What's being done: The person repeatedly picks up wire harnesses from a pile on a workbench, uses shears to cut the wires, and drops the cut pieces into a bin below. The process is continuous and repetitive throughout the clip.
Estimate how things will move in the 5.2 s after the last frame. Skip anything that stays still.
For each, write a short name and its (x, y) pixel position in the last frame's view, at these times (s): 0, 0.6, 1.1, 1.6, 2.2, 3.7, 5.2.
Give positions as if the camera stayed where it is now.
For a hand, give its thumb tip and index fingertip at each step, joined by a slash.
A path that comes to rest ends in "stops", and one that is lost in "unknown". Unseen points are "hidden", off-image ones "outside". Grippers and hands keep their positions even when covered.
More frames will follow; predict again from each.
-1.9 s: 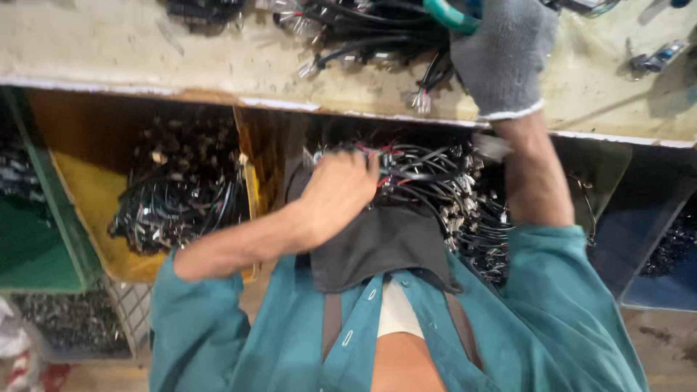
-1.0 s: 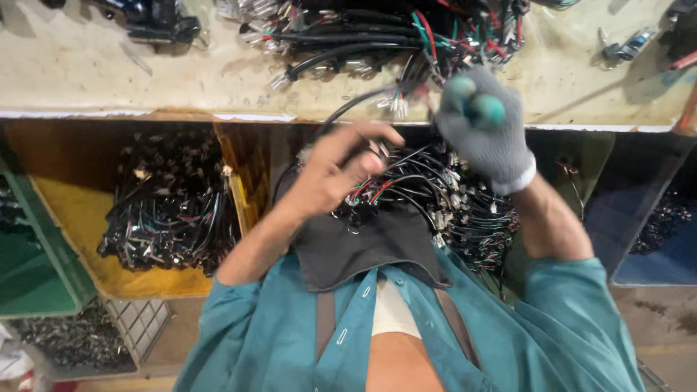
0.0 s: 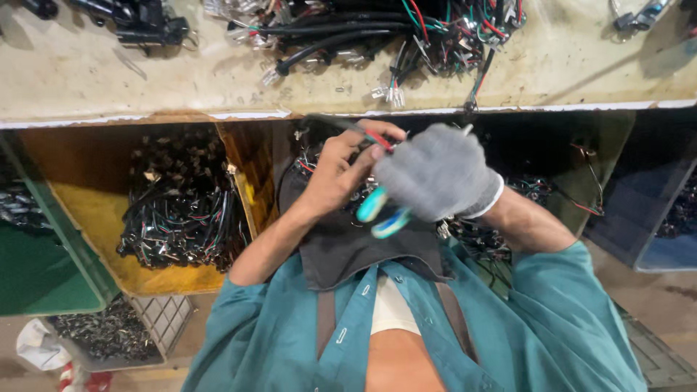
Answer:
teal-handled shears: (390, 207) (590, 191) (473, 102) (502, 94) (446, 175) (467, 96) (511, 150)
black wire harness: (343, 124) (345, 135) (397, 152) hidden hidden hidden hidden
black wire harness: hidden hidden hidden (510, 13) (376, 63) hidden hidden
black wire harness: hidden hidden hidden hidden hidden (385, 47) (361, 86)
black switch housing: (365, 152) (368, 171) hidden hidden hidden hidden hidden
black switch housing: hidden hidden hidden hidden hidden outside (368, 176)
left hand: (382, 152)/(393, 136) (382, 164)/(385, 143) (354, 177)/(379, 135) outside (396, 159)/(399, 129) (239, 25)/outside (390, 181)/(396, 142)
right hand: (393, 176)/(386, 159) (452, 154)/(455, 148) (462, 102)/(479, 91) (501, 92)/(515, 84) (399, 174)/(402, 160) (479, 101)/(482, 70) (404, 130)/(409, 124)

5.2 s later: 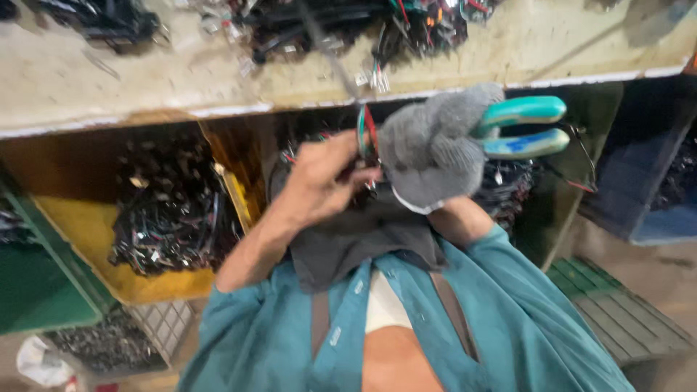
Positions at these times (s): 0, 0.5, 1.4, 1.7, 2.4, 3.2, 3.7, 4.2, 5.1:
teal-handled shears: (503, 128) (481, 1) (494, 60) (482, 171) (374, 197) (515, 110) (428, 102) (419, 90) (514, 73)
black wire harness: (340, 71) (394, 173) hidden hidden hidden hidden hidden hidden hidden
black wire harness: hidden hidden hidden (412, 35) (344, 71) (353, 68) hidden hidden hidden
black wire harness: hidden hidden hidden hidden hidden hidden (353, 31) (334, 26) (339, 48)
black switch housing: hidden hidden (257, 85) (347, 133) (348, 148) (360, 168) hidden hidden hidden
left hand: (378, 171)/(381, 129) (355, 207)/(367, 167) (250, 95)/(288, 54) (344, 142)/(360, 114) (345, 117)/(363, 128) (366, 137)/(380, 140) (276, 76)/(282, 48) unknown
right hand: (389, 116)/(394, 109) (470, 1)/outside (473, 61)/(484, 37) (408, 153)/(408, 125) (372, 157)/(371, 152) (389, 114)/(392, 101) (416, 86)/(431, 65) (434, 93)/(432, 63) (405, 107)/(404, 92)

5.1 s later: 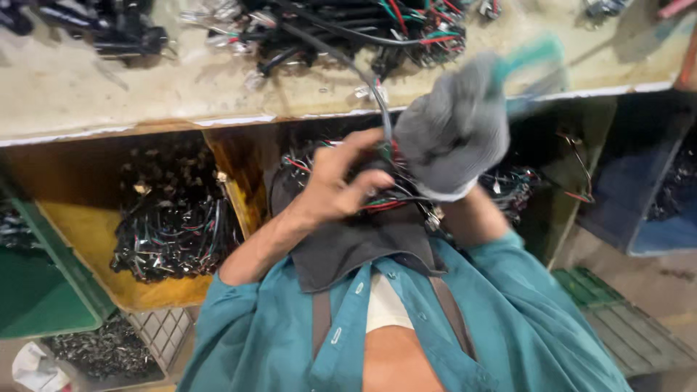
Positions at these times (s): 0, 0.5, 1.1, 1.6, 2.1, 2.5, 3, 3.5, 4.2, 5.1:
teal-handled shears: (512, 85) (444, 15) (391, 89) (470, 89) (394, 101) (400, 148) (464, 78) (402, 97) (441, 72) (456, 119)
black wire harness: hidden hidden (339, 57) (377, 84) (320, 87) (305, 120) (338, 128) hidden hidden hidden
black wire harness: hidden hidden hidden hidden hidden hidden hidden (339, 37) (357, 22) (326, 45)
black switch housing: hidden hidden (190, 45) (323, 149) (354, 131) (352, 143) hidden hidden hidden hidden
black switch housing: hidden hidden hidden hidden hidden hidden hidden hidden (242, 110) (327, 160)
left hand: (394, 176)/(393, 129) (275, 35)/(265, 12) (162, 53)/(143, 17) (329, 155)/(324, 126) (360, 140)/(367, 124) (363, 144)/(366, 126) (369, 173)/(384, 127) unknown
right hand: (406, 117)/(406, 102) (460, 11)/outside (403, 76)/(405, 58) (472, 82)/(469, 65) (403, 95)/(403, 71) (386, 145)/(390, 135) (394, 94)/(403, 79) (410, 96)/(409, 74) (407, 90)/(424, 48) (391, 141)/(403, 106)

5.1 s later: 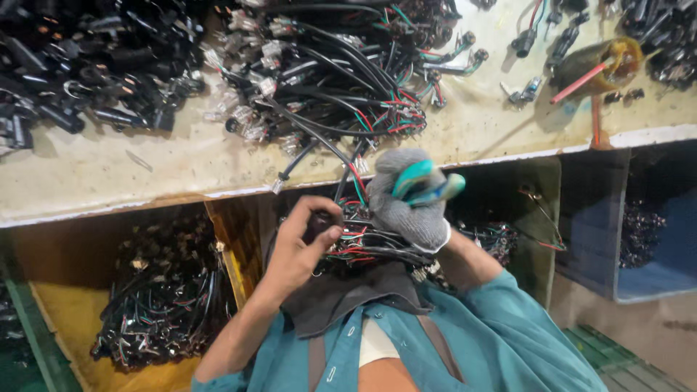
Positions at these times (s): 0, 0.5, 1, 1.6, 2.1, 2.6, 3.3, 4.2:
teal-handled shears: (423, 185) (381, 189) (474, 182) (393, 153) (382, 170) (398, 165) (484, 223) (376, 194)
black wire harness: (316, 136) (280, 154) (306, 192) hidden hidden hidden hidden hidden
black wire harness: hidden hidden hidden (336, 105) (335, 104) (340, 114) (306, 157) hidden
black switch housing: (319, 225) (331, 215) (347, 233) hidden hidden hidden hidden hidden
left hand: (336, 229)/(333, 208) (342, 217)/(344, 199) (365, 238)/(364, 196) (174, 137)/(142, 117) (179, 140)/(159, 123) unknown
right hand: (373, 205)/(379, 177) (350, 223)/(348, 213) (369, 199)/(377, 195) (394, 163)/(395, 142) (394, 171)/(390, 143) (394, 168)/(400, 139) (378, 218)/(387, 195) (385, 183)/(374, 168)

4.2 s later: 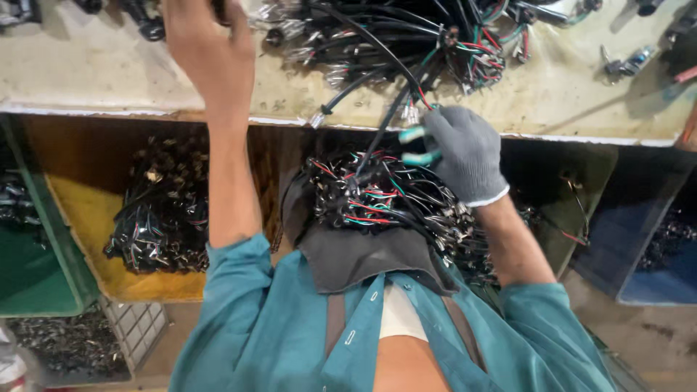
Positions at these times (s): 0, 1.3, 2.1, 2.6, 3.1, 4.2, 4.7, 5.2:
teal-handled shears: (420, 147) (406, 192) (513, 160) (454, 71) (432, 127) (530, 121) (447, 131) (477, 114)
black wire harness: (387, 52) (367, 135) (357, 83) (384, 98) hidden hidden hidden hidden
black wire harness: hidden hidden hidden hidden (456, 50) (408, 89) hidden hidden
right hand: (432, 137)/(427, 118) (408, 170)/(403, 152) (415, 151)/(411, 140) (451, 53)/(453, 26) (443, 119)/(443, 104) (447, 131)/(448, 129) (426, 121)/(452, 101) (423, 134)/(426, 129)

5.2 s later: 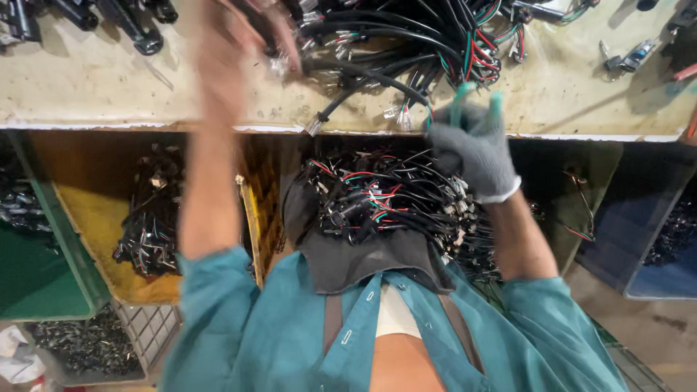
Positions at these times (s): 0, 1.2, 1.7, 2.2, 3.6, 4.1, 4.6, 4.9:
teal-handled shears: (476, 111) (539, 143) (458, 119) (441, 123) (564, 187) (465, 103) (450, 122) (533, 116)
black wire harness: (376, 76) (360, 95) (407, 176) hidden hidden hidden hidden hidden
black wire harness: hidden hidden (458, 40) (431, 46) (343, 112) hidden hidden hidden
black wire harness: hidden hidden hidden hidden hidden (456, 34) (443, 50) hidden
black switch housing: (265, 30) (375, 177) (343, 161) hidden hidden hidden hidden hidden
black switch housing: hidden hidden hidden hidden hidden hidden (166, 17) (359, 165)
left hand: (251, 1)/outside (396, 194)/(403, 148) (265, 30)/(270, 12) unknown
right hand: (422, 133)/(425, 128) (429, 144)/(431, 146) (441, 106)/(459, 92) (445, 114)/(460, 108) (460, 147)/(457, 141) (452, 97)/(466, 85) (454, 121)/(465, 111) (507, 104)/(523, 90)

